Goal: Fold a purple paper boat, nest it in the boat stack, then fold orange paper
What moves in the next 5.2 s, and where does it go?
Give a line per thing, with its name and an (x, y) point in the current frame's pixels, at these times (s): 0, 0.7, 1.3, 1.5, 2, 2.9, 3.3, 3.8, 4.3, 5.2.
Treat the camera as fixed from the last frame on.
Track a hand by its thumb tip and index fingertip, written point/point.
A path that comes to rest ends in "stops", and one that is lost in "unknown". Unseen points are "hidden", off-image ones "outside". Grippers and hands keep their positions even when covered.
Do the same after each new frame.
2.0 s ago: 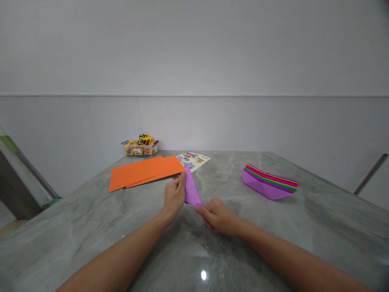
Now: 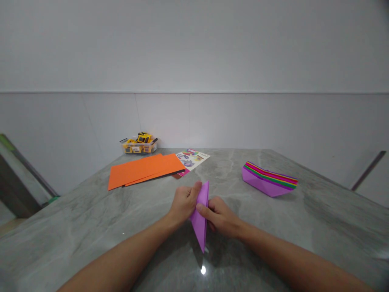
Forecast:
purple folded paper boat: (201, 217) (199, 220) (197, 230) (195, 228) (194, 228) (193, 229) (192, 225) (195, 225) (199, 230) (198, 221)
left hand: (201, 183)/(192, 203) (200, 182)/(194, 205) (205, 187)/(194, 208) (206, 187)/(194, 208) (208, 187)/(205, 215) (207, 191)/(195, 215) (205, 189)/(190, 207) (206, 187)/(192, 207) (207, 188)/(203, 214) (201, 182)/(192, 202)
right hand: (197, 205)/(208, 227) (195, 209)/(207, 229) (198, 207)/(213, 231) (201, 200)/(214, 225) (205, 193)/(218, 222) (208, 203)/(226, 224) (205, 200)/(224, 217) (207, 196)/(225, 218) (204, 203)/(215, 234) (197, 211)/(209, 231)

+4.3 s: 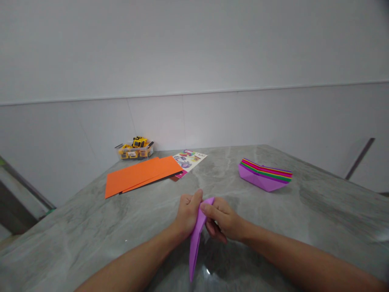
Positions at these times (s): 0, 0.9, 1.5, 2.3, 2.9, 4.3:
purple folded paper boat: (197, 232) (196, 222) (198, 205) (189, 196) (195, 195) (199, 204)
left hand: (202, 189)/(200, 215) (197, 183)/(189, 204) (199, 186)/(190, 201) (182, 175)/(180, 194) (200, 186)/(195, 176) (196, 204)/(207, 196)
right hand: (200, 204)/(213, 234) (195, 213)/(207, 231) (199, 207)/(204, 220) (198, 208)/(198, 219) (197, 201)/(198, 203) (208, 201)/(198, 199)

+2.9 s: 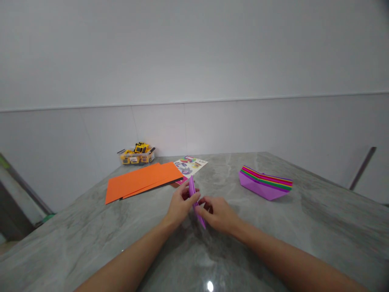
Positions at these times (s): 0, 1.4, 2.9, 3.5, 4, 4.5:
purple folded paper boat: (196, 202) (199, 212) (195, 210) (201, 197) (200, 200) (202, 205)
left hand: (200, 194)/(196, 183) (196, 212)/(208, 204) (194, 209)/(198, 206) (193, 188)/(204, 195) (204, 205)/(204, 202) (205, 208)/(202, 210)
right hand: (197, 209)/(198, 211) (208, 209)/(198, 207) (194, 244)/(194, 186) (199, 204)/(204, 180) (204, 194)/(207, 183) (203, 192)/(206, 187)

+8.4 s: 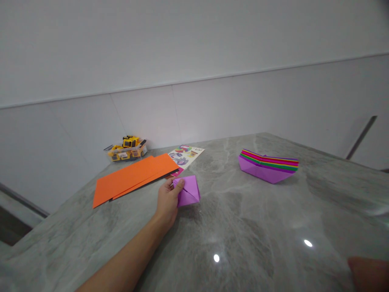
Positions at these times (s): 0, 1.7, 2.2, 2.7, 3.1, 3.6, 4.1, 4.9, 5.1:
purple folded paper boat: (188, 191) (188, 190) (186, 191) (198, 201) (202, 212) (201, 195) (205, 194) (192, 220) (192, 223)
left hand: (185, 180)/(183, 180) (185, 180)/(183, 180) (185, 180)/(183, 180) (202, 198)/(195, 177) (208, 209)/(201, 195) (206, 200)/(201, 192) (204, 194)/(207, 195) (195, 184)/(195, 203) (195, 184)/(192, 209)

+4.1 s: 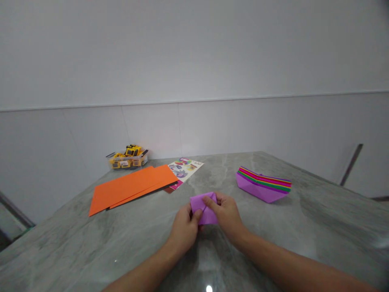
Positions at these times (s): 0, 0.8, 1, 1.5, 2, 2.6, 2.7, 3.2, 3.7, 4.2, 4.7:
purple folded paper boat: (204, 208) (190, 234) (190, 237) (195, 242) (200, 210) (200, 216) (200, 216) (192, 210) (196, 213) (198, 206) (199, 218)
left hand: (203, 208)/(205, 210) (195, 198)/(193, 217) (195, 197)/(191, 222) (193, 194)/(193, 216) (196, 203)/(198, 201) (201, 207)/(200, 208) (201, 206)/(199, 207) (184, 192)/(180, 194) (188, 205)/(194, 205) (188, 211)/(187, 213) (193, 225)/(194, 217)
right hand: (204, 195)/(204, 203) (188, 234)/(198, 250) (193, 240)/(210, 259) (195, 232)/(210, 259) (204, 201)/(204, 205) (204, 202)/(202, 209) (205, 201)/(203, 208) (210, 200)/(205, 202) (206, 214)/(205, 215) (209, 207)/(212, 210) (205, 218)/(206, 213)

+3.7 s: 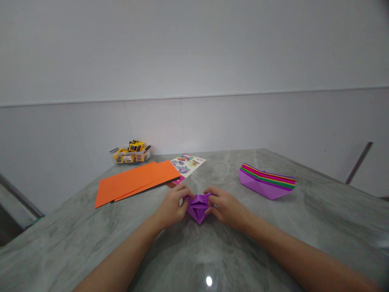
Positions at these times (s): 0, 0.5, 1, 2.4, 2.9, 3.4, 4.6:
purple folded paper boat: (198, 208) (200, 201) (201, 212) (203, 188) (211, 192) (205, 206) (195, 225)
left hand: (191, 199)/(196, 200) (190, 205)/(189, 207) (196, 219)/(196, 211) (202, 200)/(190, 203) (204, 209)/(196, 201) (207, 206)/(208, 195) (195, 192)/(198, 206)
right hand: (208, 209)/(207, 210) (211, 202)/(214, 205) (208, 212)/(208, 208) (207, 186)/(205, 185) (202, 197)/(204, 191) (197, 211)/(191, 201) (195, 217)/(201, 225)

